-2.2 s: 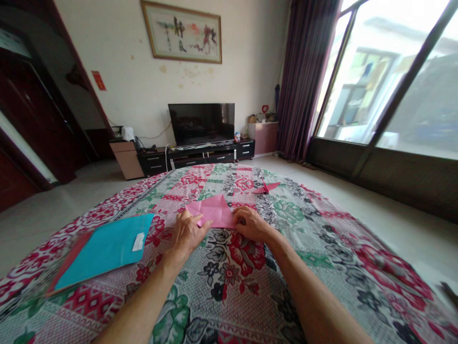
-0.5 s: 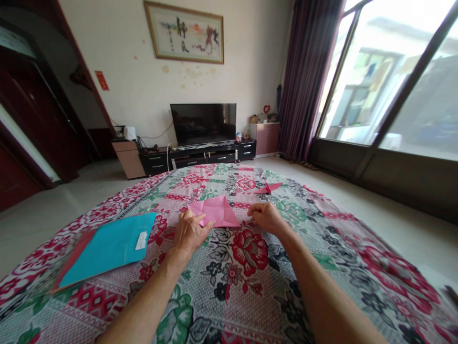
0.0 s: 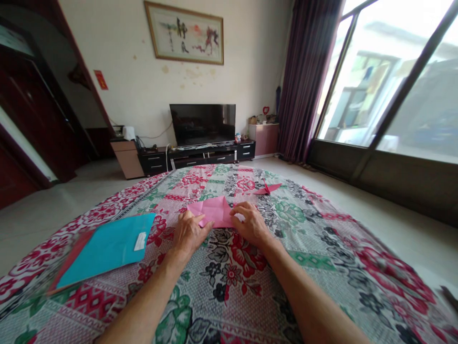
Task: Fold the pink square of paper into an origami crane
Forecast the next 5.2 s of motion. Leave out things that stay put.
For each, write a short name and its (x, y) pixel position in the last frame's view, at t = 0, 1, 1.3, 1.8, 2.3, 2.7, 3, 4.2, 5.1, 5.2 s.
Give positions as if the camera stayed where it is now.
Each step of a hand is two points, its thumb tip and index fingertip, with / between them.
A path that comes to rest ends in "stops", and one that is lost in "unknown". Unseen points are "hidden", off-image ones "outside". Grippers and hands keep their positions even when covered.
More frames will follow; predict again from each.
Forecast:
left hand: (212, 221)/(204, 215) (212, 222)/(204, 215) (206, 222)/(200, 215) (189, 220)/(190, 215) (217, 222)/(206, 209) (192, 219)/(192, 218) (198, 222)/(197, 217) (203, 235)/(206, 223) (189, 228)/(202, 223) (189, 227)/(202, 225)
right hand: (235, 216)/(230, 215) (225, 223)/(224, 221) (225, 223)/(224, 221) (225, 224)/(224, 221) (225, 224)/(224, 221) (225, 223)/(224, 221) (226, 229)/(223, 221) (236, 226)/(226, 226) stops

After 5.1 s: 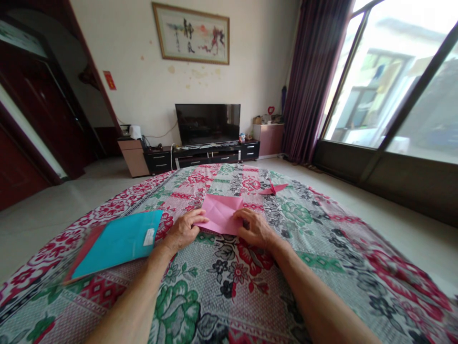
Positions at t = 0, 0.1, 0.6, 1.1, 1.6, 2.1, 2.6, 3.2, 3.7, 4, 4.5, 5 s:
left hand: (195, 226)/(208, 222) (196, 225)/(208, 223) (196, 224)/(208, 223) (193, 224)/(208, 220) (191, 219)/(203, 213) (189, 218)/(201, 211) (190, 220)/(202, 213) (193, 217)/(200, 203) (187, 222)/(200, 213) (187, 223)/(201, 215) (191, 213)/(198, 205) (197, 213)/(197, 200)
right hand: (243, 229)/(233, 222) (244, 228)/(233, 223) (247, 223)/(236, 223) (247, 222)/(235, 223) (247, 224)/(232, 224) (246, 226)/(231, 227) (231, 227)/(232, 225) (233, 230)/(230, 220) (235, 229)/(231, 220) (235, 230)/(231, 214) (236, 230)/(232, 207) (235, 230)/(233, 205)

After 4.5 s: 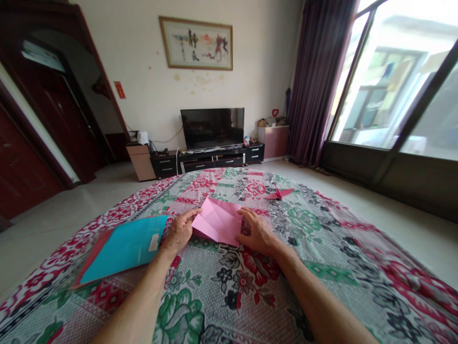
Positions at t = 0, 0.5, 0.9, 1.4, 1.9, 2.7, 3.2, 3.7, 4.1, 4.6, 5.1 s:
pink square of paper: (219, 221) (218, 220) (216, 216) (216, 212) stops
left hand: (195, 218)/(202, 210) (201, 219)/(201, 205) (198, 217)/(195, 202) (198, 218)/(198, 205) (200, 220)/(202, 211) (199, 220)/(202, 211) (200, 220)/(203, 210) (201, 219)/(203, 211) (200, 219)/(202, 210) (197, 224)/(205, 216) (196, 221)/(202, 211)
right hand: (240, 237)/(237, 213) (240, 236)/(237, 211) (238, 227)/(241, 202) (240, 223)/(236, 204) (241, 221)/(237, 205) (241, 221)/(236, 213) (241, 221)/(236, 213) (242, 219)/(238, 208) (241, 220)/(238, 208) (243, 219)/(241, 204) (244, 219)/(242, 202)

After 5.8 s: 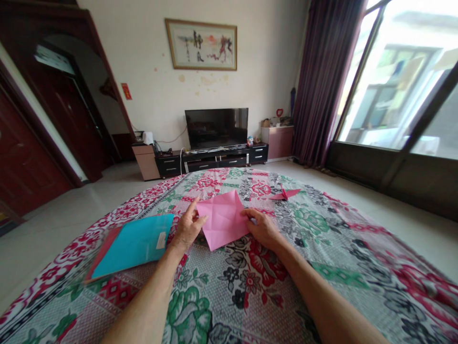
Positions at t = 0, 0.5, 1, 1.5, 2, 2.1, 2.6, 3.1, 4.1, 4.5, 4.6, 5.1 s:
left hand: (206, 216)/(200, 198) (204, 216)/(198, 199) (203, 216)/(200, 200) (196, 219)/(205, 206) (203, 226)/(212, 215) (203, 225)/(213, 216) (200, 223)/(210, 218) (204, 217)/(204, 205) (197, 213)/(196, 200) (202, 214)/(205, 203) (201, 216)/(208, 205) (203, 230)/(212, 225)
right hand: (249, 222)/(240, 215) (248, 222)/(240, 214) (249, 221)/(240, 213) (248, 219)/(241, 215) (250, 218)/(243, 213) (250, 218)/(243, 213) (249, 219)/(242, 216) (249, 221)/(240, 219) (244, 230)/(236, 216) (232, 240)/(222, 234) (234, 239)/(223, 238) (243, 233)/(235, 231)

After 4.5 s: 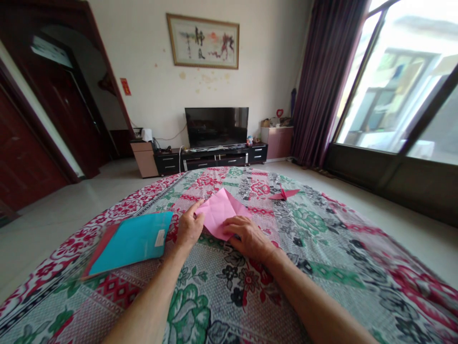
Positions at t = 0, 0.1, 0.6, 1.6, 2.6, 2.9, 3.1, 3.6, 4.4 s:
left hand: (201, 213)/(204, 201) (201, 214)/(207, 204) (202, 228)/(211, 224) (209, 222)/(210, 227) (208, 221)/(209, 226) stops
right hand: (232, 238)/(221, 232) (233, 238)/(222, 237) (242, 232)/(234, 229) (240, 221)/(245, 228) (245, 221)/(248, 229) (242, 218)/(246, 227) (242, 220)/(246, 227) (242, 218)/(246, 224) (241, 216)/(246, 223)

